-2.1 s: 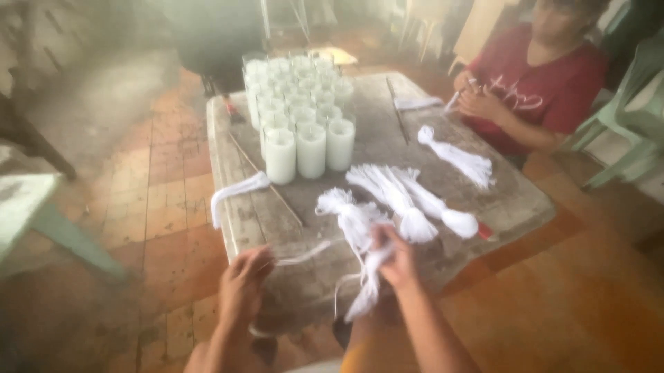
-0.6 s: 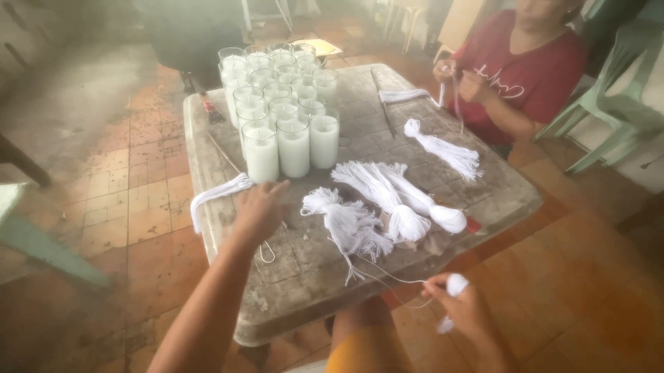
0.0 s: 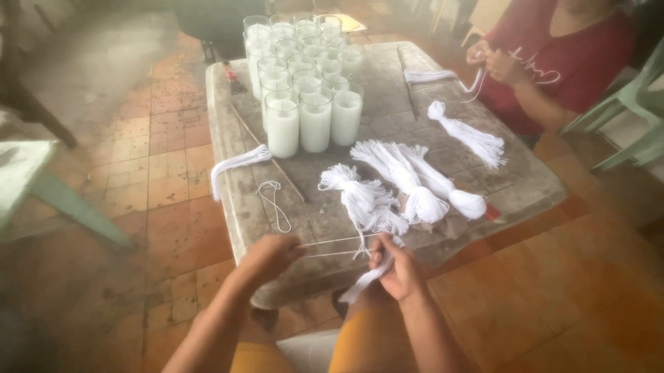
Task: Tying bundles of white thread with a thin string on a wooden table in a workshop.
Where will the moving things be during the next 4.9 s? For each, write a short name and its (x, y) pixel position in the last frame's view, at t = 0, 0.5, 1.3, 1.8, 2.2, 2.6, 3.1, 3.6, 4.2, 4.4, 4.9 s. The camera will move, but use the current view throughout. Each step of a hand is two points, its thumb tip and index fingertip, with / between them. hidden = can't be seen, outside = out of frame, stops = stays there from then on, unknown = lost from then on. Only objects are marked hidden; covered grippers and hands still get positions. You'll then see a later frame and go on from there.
small looped bunch of white threads: (368, 278) (373, 278) (373, 278) (417, 270) (415, 267) (406, 271) (395, 285) (376, 300) (332, 308) (350, 285) (355, 293)
thin white string: (337, 247) (322, 250) (325, 250) (336, 254) (338, 252) (336, 254) (323, 286) (316, 290) (314, 282) (320, 275) (326, 283)
left hand: (305, 252)/(299, 252) (264, 241)/(267, 235) (269, 262)/(266, 263) (271, 266)/(261, 257) (267, 264)/(262, 260) (269, 264)/(261, 261) (299, 249)/(308, 249) (335, 294)/(331, 300) (315, 287)/(309, 283) (316, 281)/(314, 279) (323, 285)/(324, 289)
right hand: (381, 234)/(381, 241) (392, 236)/(388, 239) (388, 237)/(387, 239) (408, 252)/(414, 240) (408, 239)/(419, 232) (410, 244)/(423, 236) (354, 281)/(361, 272) (335, 296)/(337, 295) (321, 286)/(321, 284) (326, 285)/(324, 291) (336, 283)/(339, 279)

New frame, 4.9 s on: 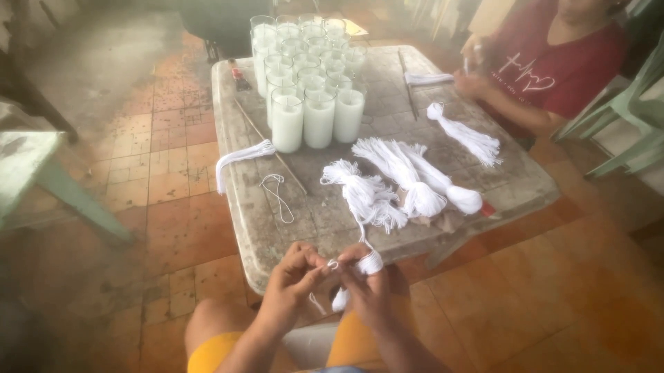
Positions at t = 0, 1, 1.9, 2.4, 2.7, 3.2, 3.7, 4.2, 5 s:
small looped bunch of white threads: (358, 276) (367, 283) (344, 263) (345, 273) (352, 285) (363, 280) (362, 276) (366, 270) (368, 271)
thin white string: (331, 266) (356, 266) hidden hidden hidden hidden hidden hidden hidden
thin white string: (277, 197) (277, 197) (292, 218) (290, 215) (321, 248) (314, 240) (327, 239) (322, 237) (319, 242)
left hand: (328, 268)/(329, 272) (333, 280)/(334, 274) (322, 251)/(323, 255) (319, 239)/(318, 240) (331, 263)/(320, 273) (246, 221)/(245, 215) (290, 218)/(290, 221) (271, 229)/(267, 230) (262, 236)/(259, 231)
right hand: (340, 266)/(343, 263) (385, 263)/(390, 271) (326, 261)/(323, 243) (329, 260)/(325, 264) (348, 246)/(344, 251) (379, 230)/(379, 235) (382, 229)/(379, 233) (392, 228)/(389, 237) (390, 230)/(386, 239)

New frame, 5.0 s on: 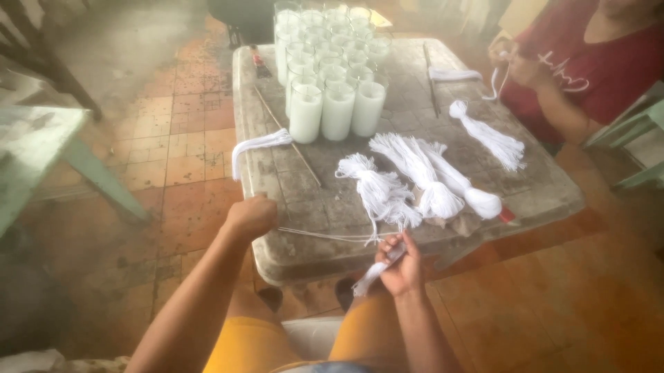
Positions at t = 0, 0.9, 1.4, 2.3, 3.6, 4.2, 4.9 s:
small looped bunch of white threads: (378, 268) (384, 264) (368, 299) (366, 291) (331, 328) (346, 343) (341, 361)
thin white string: (330, 235) (328, 273) (311, 290) (300, 297) (312, 310) (329, 341) (335, 344)
left hand: (274, 225)/(271, 221) (302, 226)/(312, 221) (335, 284)/(341, 285) (250, 288)/(259, 280) (306, 302)/(307, 307) (323, 327)/(324, 330) (327, 323)/(327, 321)
right hand: (404, 229)/(399, 237) (359, 258)/(359, 260) (341, 285)/(348, 290) (341, 287)/(344, 294) (321, 303)/(323, 303) (335, 318)/(342, 312) (364, 322)/(362, 333)

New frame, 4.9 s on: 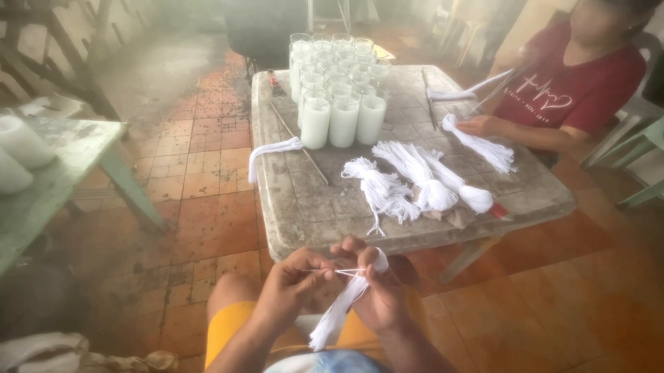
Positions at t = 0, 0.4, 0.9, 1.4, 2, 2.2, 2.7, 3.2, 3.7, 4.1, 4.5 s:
small looped bunch of white threads: (345, 298) (340, 304) (383, 266) (390, 187) (396, 186) (395, 186) (394, 191) (402, 189) (385, 213) (387, 216) (372, 203)
frayed knotted white thread bundle: (380, 190) (380, 190) (380, 190) (372, 186) (369, 183) (369, 184) (365, 185) (373, 184) (383, 182) stops
thin white string: hidden hidden hidden hidden hidden hidden hidden (259, 177) (306, 190) (332, 198) (329, 191)
left hand: (334, 273)/(334, 273) (337, 291)/(332, 286) (338, 287)/(332, 290) (322, 185)/(322, 186) (322, 166)/(322, 163) (327, 170)/(329, 166) (336, 175)/(336, 175) (192, 174)/(196, 168) (327, 192)/(324, 193) (343, 196)/(340, 204) (296, 204)/(288, 212)
right hand: (365, 267)/(364, 276) (312, 339)/(306, 313) (435, 209)/(434, 188) (363, 177)/(375, 163) (362, 169)/(368, 157) (359, 169)/(366, 159) (353, 173)/(361, 163) (372, 166)/(384, 153) (334, 198)/(334, 182) (344, 192)/(342, 195) (375, 176)/(373, 182)

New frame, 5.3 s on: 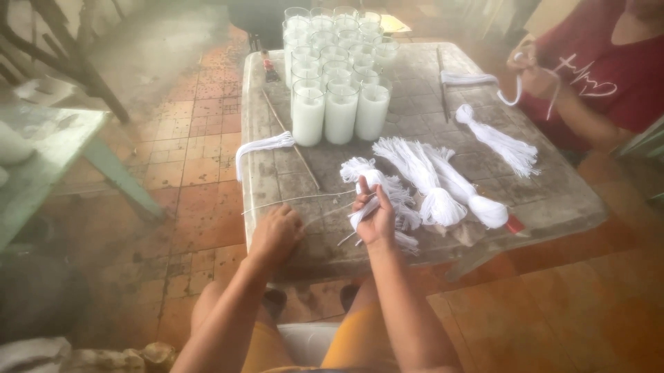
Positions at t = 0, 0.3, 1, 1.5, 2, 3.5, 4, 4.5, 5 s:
small looped bunch of white threads: (365, 213) (366, 211) (364, 211) (363, 213) (361, 235) (285, 352) (308, 314) (302, 326) (301, 325)
thin white string: (309, 199) (326, 214) (314, 205) (312, 200) (280, 234) (269, 372) (278, 299) (280, 306) (282, 305)
left hand: (299, 226)/(296, 229) (288, 269)/(285, 266) (267, 203)/(267, 203) (259, 207)/(258, 204) (207, 270)/(202, 278) (289, 315)/(293, 312) (275, 301)/(270, 297) (279, 315)/(281, 314) (276, 305)/(276, 306)
right hand: (378, 183)/(374, 189) (380, 183)/(378, 188) (374, 183)/(372, 189) (370, 184)/(370, 189) (344, 203)/(347, 203) (274, 296)/(265, 297) (281, 312)/(282, 317) (279, 307)/(282, 309) (305, 294)/(302, 306)

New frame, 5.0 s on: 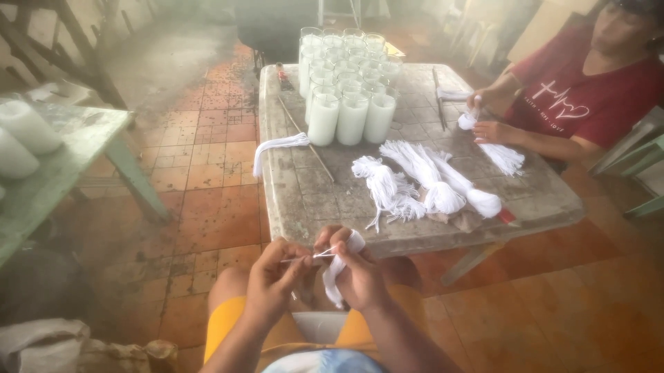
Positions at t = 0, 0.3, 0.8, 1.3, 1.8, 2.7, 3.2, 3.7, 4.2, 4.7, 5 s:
small looped bunch of white threads: (335, 269) (327, 287) (322, 287) (321, 280) (329, 275) (394, 183) (395, 183) (387, 185) stops
frayed knotted white thread bundle: (386, 188) (386, 188) (386, 188) (386, 188) (386, 188) (381, 185) (375, 187) (372, 188) stops
thin white string: (316, 256) (323, 256) (299, 266) hidden hidden hidden hidden hidden hidden hidden hidden
left hand: (310, 259)/(309, 261) (312, 260)/(315, 258) (300, 255)/(297, 263) (307, 264)/(311, 266) (323, 278)/(320, 287) (333, 297)/(331, 297) (322, 184)/(320, 180) (340, 194)/(342, 189) (335, 189)/(335, 186) (340, 194)/(339, 192) (339, 191)/(338, 191)
right hand: (339, 245)/(336, 254) (341, 249)/(341, 257) (299, 278)/(283, 266) (297, 315)/(293, 308) (330, 252)/(322, 218) (371, 176)/(379, 166) (362, 183)/(365, 173) (357, 189)/(359, 179) stops

